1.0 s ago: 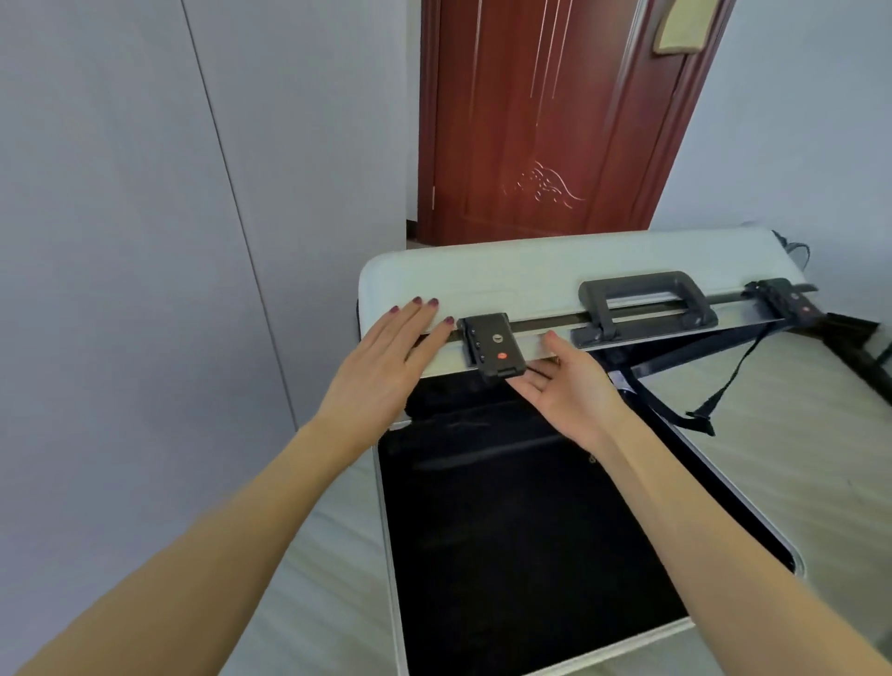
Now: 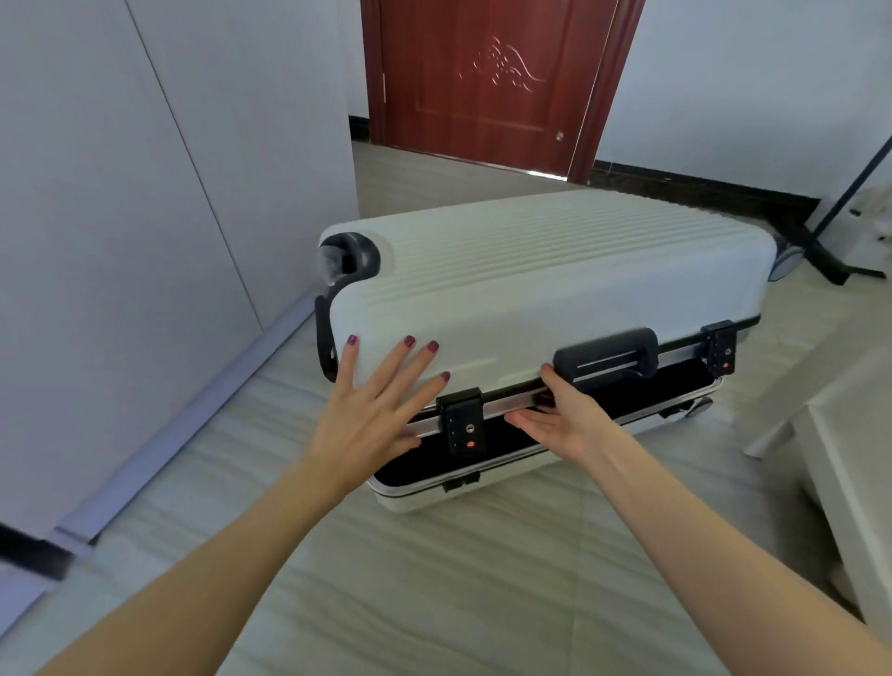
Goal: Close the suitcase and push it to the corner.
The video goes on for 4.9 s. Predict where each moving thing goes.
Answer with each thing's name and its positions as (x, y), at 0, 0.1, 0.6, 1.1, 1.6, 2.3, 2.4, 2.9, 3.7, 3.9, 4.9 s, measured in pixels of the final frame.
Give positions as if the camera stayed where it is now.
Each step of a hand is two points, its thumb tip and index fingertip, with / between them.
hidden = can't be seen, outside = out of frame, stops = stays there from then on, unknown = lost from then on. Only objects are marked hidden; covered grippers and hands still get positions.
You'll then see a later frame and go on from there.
white ribbed hard-shell suitcase: (546, 314) (542, 317) (527, 315) (513, 300) (508, 296) (496, 299) (479, 310) (458, 311) (452, 311) (455, 315) (471, 323)
left hand: (406, 436)/(439, 364) (398, 441)/(435, 377) (347, 429)/(402, 387) (367, 461)/(342, 443) (403, 432)/(378, 459) (378, 409)/(369, 435) (365, 401)/(362, 418) (464, 357)/(474, 331) (510, 359)/(510, 337) (512, 363)/(512, 334) (355, 356)/(354, 372)
right hand: (529, 367)/(522, 392) (526, 385)/(521, 398) (495, 388)/(490, 392) (425, 375)/(456, 303) (420, 364)/(453, 299) (377, 363)/(412, 304) (362, 351)/(389, 304) (546, 449)/(555, 461) (576, 473)/(611, 494) (577, 442)/(592, 458) (445, 346)/(463, 352)

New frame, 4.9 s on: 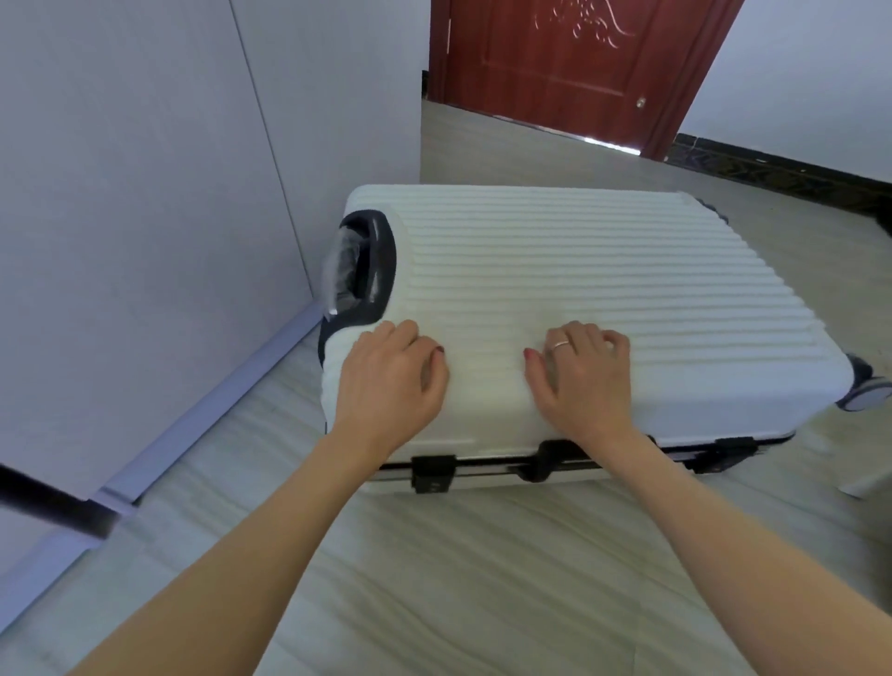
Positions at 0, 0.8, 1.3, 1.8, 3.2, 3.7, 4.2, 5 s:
white ribbed hard-shell suitcase: (571, 321) (561, 339) (564, 384) (580, 378) hidden hidden hidden hidden
left hand: (433, 348)/(427, 365) (308, 367)/(305, 349) (336, 395)/(358, 429) (352, 501)/(353, 518) unknown
right hand: (533, 343)/(550, 352) (396, 317)/(391, 283) (391, 359)/(410, 342) (437, 389)/(420, 361) unknown

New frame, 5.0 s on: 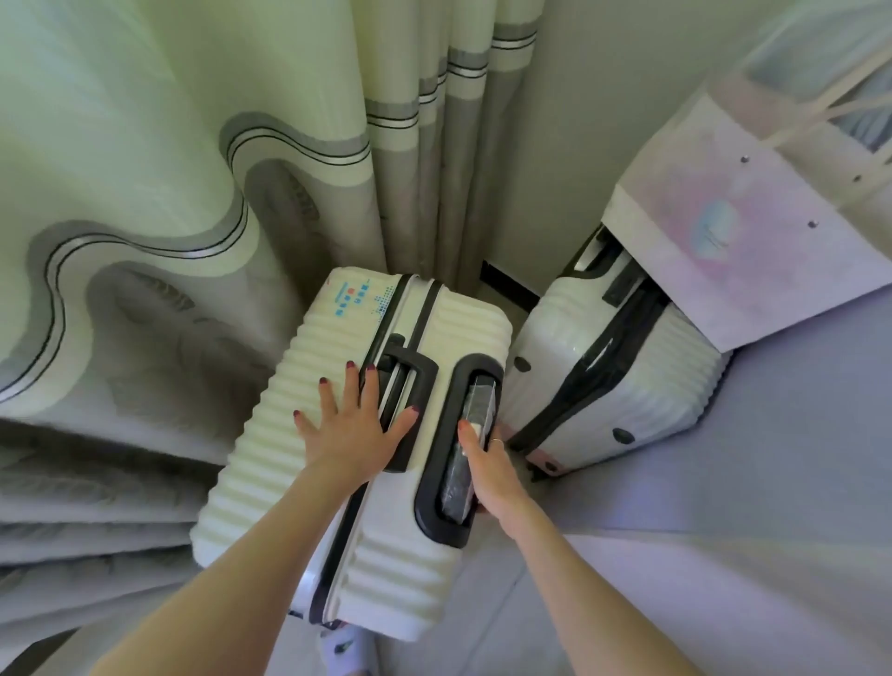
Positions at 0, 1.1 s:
white ribbed hard-shell suitcase: (360, 446) (459, 225)
left hand: (410, 404)/(370, 362) (484, 196)/(476, 182)
right hand: (461, 415)/(482, 417) (503, 247)/(512, 253)

